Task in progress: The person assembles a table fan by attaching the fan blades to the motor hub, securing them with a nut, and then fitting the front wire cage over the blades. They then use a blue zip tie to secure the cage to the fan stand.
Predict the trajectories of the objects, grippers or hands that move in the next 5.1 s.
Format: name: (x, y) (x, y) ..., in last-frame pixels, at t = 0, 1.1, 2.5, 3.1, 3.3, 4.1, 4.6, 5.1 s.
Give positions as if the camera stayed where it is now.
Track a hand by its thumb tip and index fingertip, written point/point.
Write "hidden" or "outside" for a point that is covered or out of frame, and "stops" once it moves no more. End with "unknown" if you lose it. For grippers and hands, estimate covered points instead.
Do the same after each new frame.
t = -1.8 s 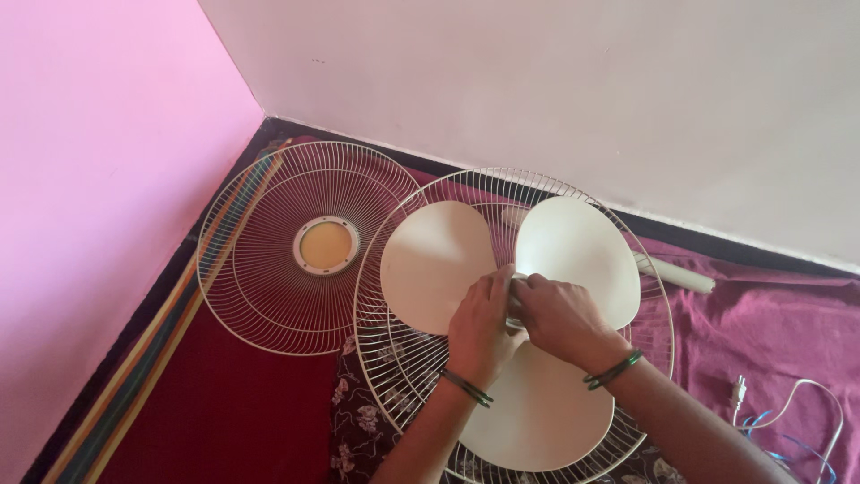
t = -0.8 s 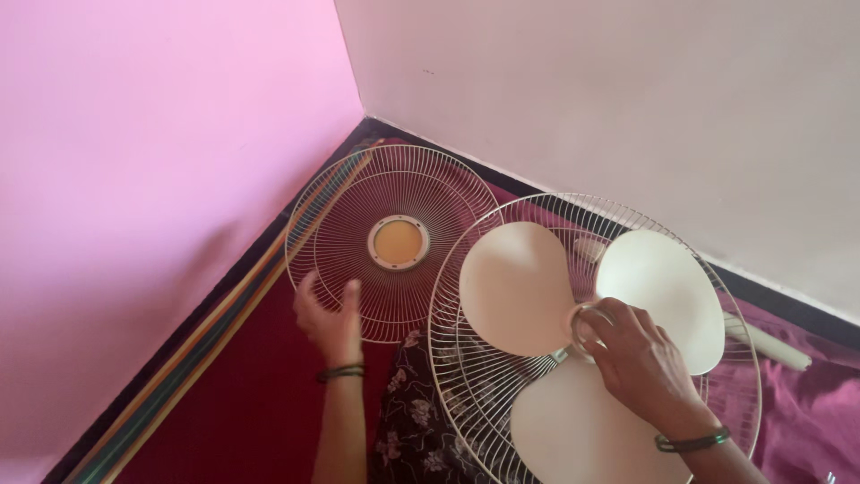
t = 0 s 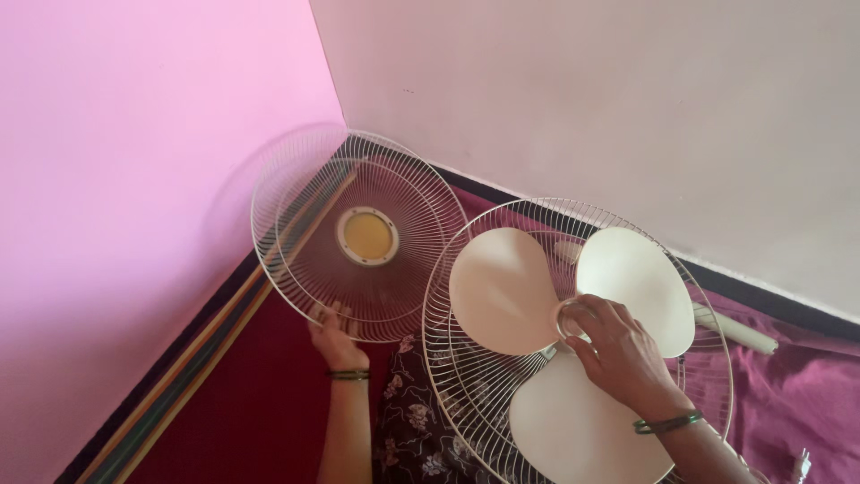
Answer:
front wire cage with yellow centre: (367, 235) (657, 266) (587, 304) (587, 311) (586, 313) (580, 306) (570, 301) (556, 292)
table fan with white blades and rear cage: (575, 339) (641, 414) (576, 352) (575, 357) (575, 358) (567, 350) (563, 347) (557, 324)
round white blade nut: (572, 320) (639, 388) hidden hidden hidden hidden hidden hidden
left hand: (330, 309)/(322, 303) (570, 347)/(579, 343) (475, 281)/(438, 268) (475, 291)/(422, 274) (474, 290)/(422, 273) (468, 292)/(427, 267) (674, 371)/(655, 285) (683, 389)/(673, 301)
right hand: (571, 341)/(568, 309) outside (750, 362)/(731, 346) (745, 367)/(734, 343) (745, 368)/(734, 344) (734, 359)/(728, 338) (734, 355)/(726, 334) (776, 373)/(771, 345)

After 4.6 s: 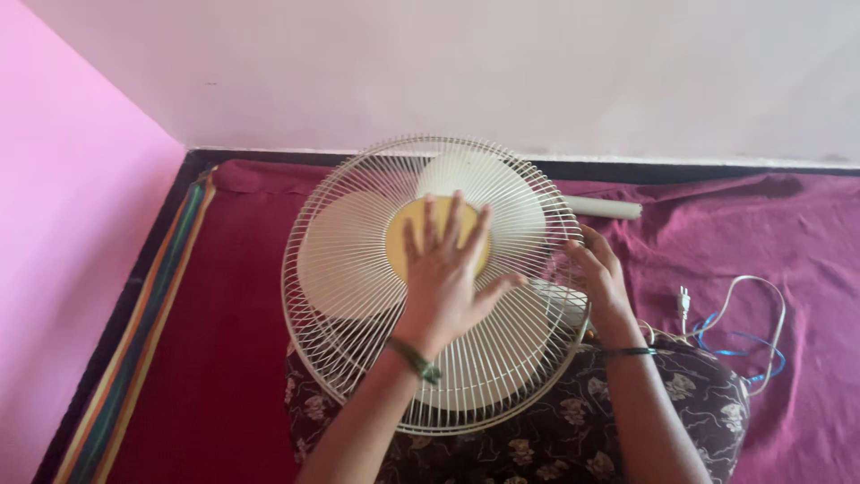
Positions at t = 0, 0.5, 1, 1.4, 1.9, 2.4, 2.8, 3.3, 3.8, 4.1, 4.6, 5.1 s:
front wire cage with yellow centre: (437, 249) (415, 245) (426, 240) (424, 243) (427, 248) (421, 253) (429, 254) stops
table fan with white blades and rear cage: (437, 293) (425, 277) stops
blue zip tie: (755, 342) (755, 342) (732, 327) (758, 309) (654, 230) (591, 248) (586, 231) (629, 207) (628, 217) (613, 223) (611, 220) (607, 217)
left hand: (517, 277)/(481, 208) (534, 289)/(507, 216) (529, 289)/(507, 215) (529, 290)/(508, 217) (533, 292)/(509, 220) (567, 216)/(557, 203) (585, 220)/(581, 214) (570, 206)/(571, 205) (588, 212)/(583, 191) (589, 215)/(585, 190) stops
right hand: (572, 242)/(570, 226) (612, 244)/(609, 222) (743, 333)/(746, 315) (763, 316)/(767, 315) (659, 205)/(642, 197) (587, 229)/(574, 222) (586, 233)/(572, 228) (603, 239)/(597, 199) (602, 232)/(598, 222) (594, 235)/(589, 228) (588, 231)/(585, 227) (581, 237)/(581, 233)

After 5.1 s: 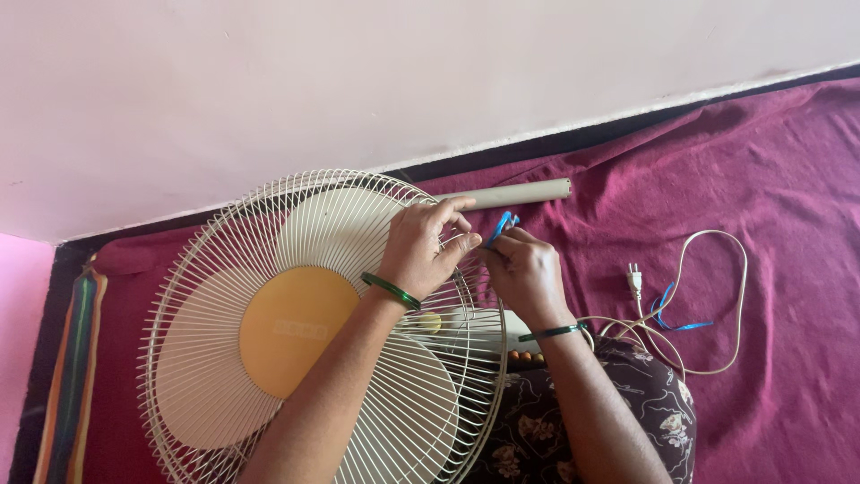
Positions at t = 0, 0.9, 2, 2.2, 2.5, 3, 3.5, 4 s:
blue zip tie: (499, 230) (478, 249) (491, 240) (484, 226) (495, 238) (499, 233) (484, 240) (482, 232)
left hand: (480, 238)/(473, 203) (472, 249)/(476, 241) (473, 254)/(487, 237) (468, 253)/(481, 236) (465, 253)/(480, 232) (463, 251)/(487, 239) (470, 243)/(483, 210) (470, 241)/(477, 230)
right hand: (484, 251)/(485, 245) (490, 256)/(484, 241) (472, 274)/(458, 256) (483, 261)/(480, 250) (512, 242)/(508, 238) (519, 228)/(518, 226) (496, 233)/(491, 226) (492, 245)/(496, 204)

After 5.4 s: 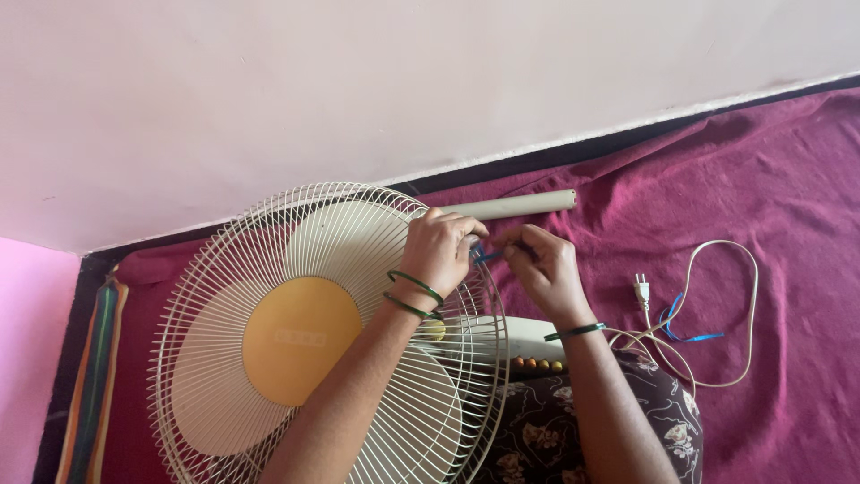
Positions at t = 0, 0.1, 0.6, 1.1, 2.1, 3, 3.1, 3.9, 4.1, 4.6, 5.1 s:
left hand: (474, 238)/(482, 236) (476, 235)/(484, 235) (502, 255)/(491, 229) (475, 241)/(473, 240) (483, 256)/(481, 251) (483, 261)/(485, 249) (489, 258)/(483, 248) (476, 241)/(474, 243) (459, 241)/(459, 239) stops
right hand: (512, 247)/(498, 241) (504, 252)/(491, 239) (496, 253)/(487, 237) (492, 252)/(489, 248) (494, 241)/(490, 233) (507, 244)/(498, 242) (505, 258)/(504, 259) (495, 259)/(498, 254) (489, 266)/(494, 262) (502, 270)/(503, 269) (494, 265)/(493, 269)

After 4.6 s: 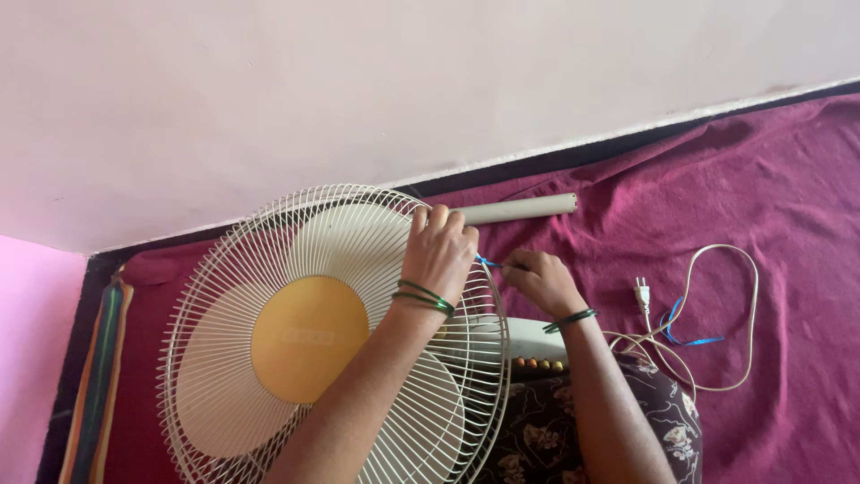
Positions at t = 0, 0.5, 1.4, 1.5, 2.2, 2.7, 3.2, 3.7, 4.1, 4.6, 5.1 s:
front wire cage with yellow centre: (310, 340) (315, 341) (308, 342) (309, 341) (324, 343) (323, 336) (343, 335) (373, 316) (308, 348) (298, 351) (249, 374)
table fan with white blades and rear cage: (336, 354) (336, 354) (336, 354) (336, 354) (336, 354) (331, 360) (331, 368) (351, 364) (276, 402) (257, 409) (250, 402)
blue zip tie: (677, 339) (677, 339) (669, 298) (668, 307) (532, 266) hidden hidden hidden hidden (32, 454) (29, 455)
left hand: (466, 244)/(463, 243) (465, 247)/(466, 242) (485, 238)/(460, 200) (485, 242)/(460, 204) (404, 189)/(377, 167) (213, 268)/(203, 286) (207, 302)/(216, 290) (206, 407)/(213, 341) (227, 406)/(216, 377) (225, 403)/(214, 376) (182, 408)/(148, 384)
right hand: (507, 270)/(507, 270) (498, 266)/(497, 270) (661, 319)/(676, 316) (670, 320)/(682, 319) (527, 259)/(517, 253) (505, 264)/(495, 251) (530, 256)/(504, 246) (546, 253)/(526, 248) (535, 238)/(533, 228) (166, 387)/(156, 381) (155, 396)/(146, 390)

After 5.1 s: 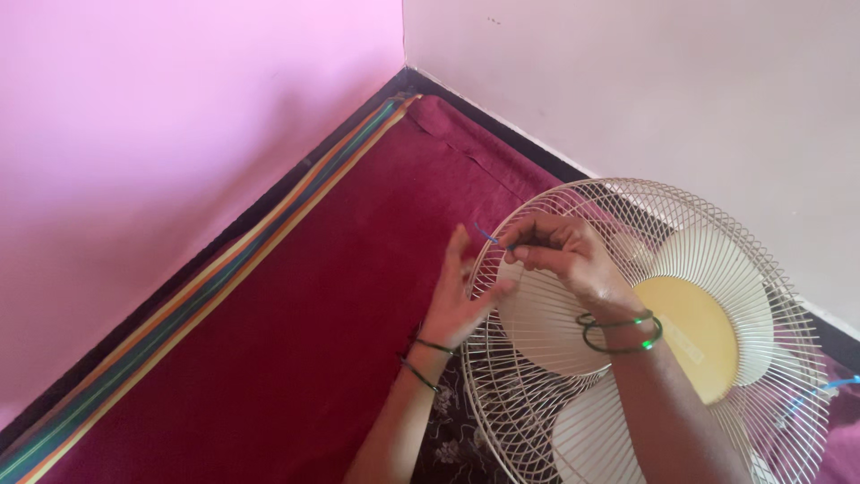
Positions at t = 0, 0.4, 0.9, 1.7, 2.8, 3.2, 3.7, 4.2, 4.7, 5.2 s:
blue zip tie: (490, 238) (495, 246) (492, 249) (495, 250) (486, 255) (515, 232) (807, 287) (799, 291) (802, 300) (807, 268)
left hand: (515, 282)/(461, 224) (472, 250)/(470, 246) (483, 251)/(474, 247) (495, 270)/(484, 228) (537, 361)/(465, 287) (535, 350)/(464, 283) stops
right hand: (518, 258)/(506, 243) (526, 251)/(504, 236) (496, 257)/(487, 237) (508, 251)/(500, 240) (502, 252)/(505, 249) (536, 229)/(534, 223) (811, 295)/(806, 300) (808, 292)/(800, 295) (807, 299)/(800, 301) (806, 274)/(805, 273)

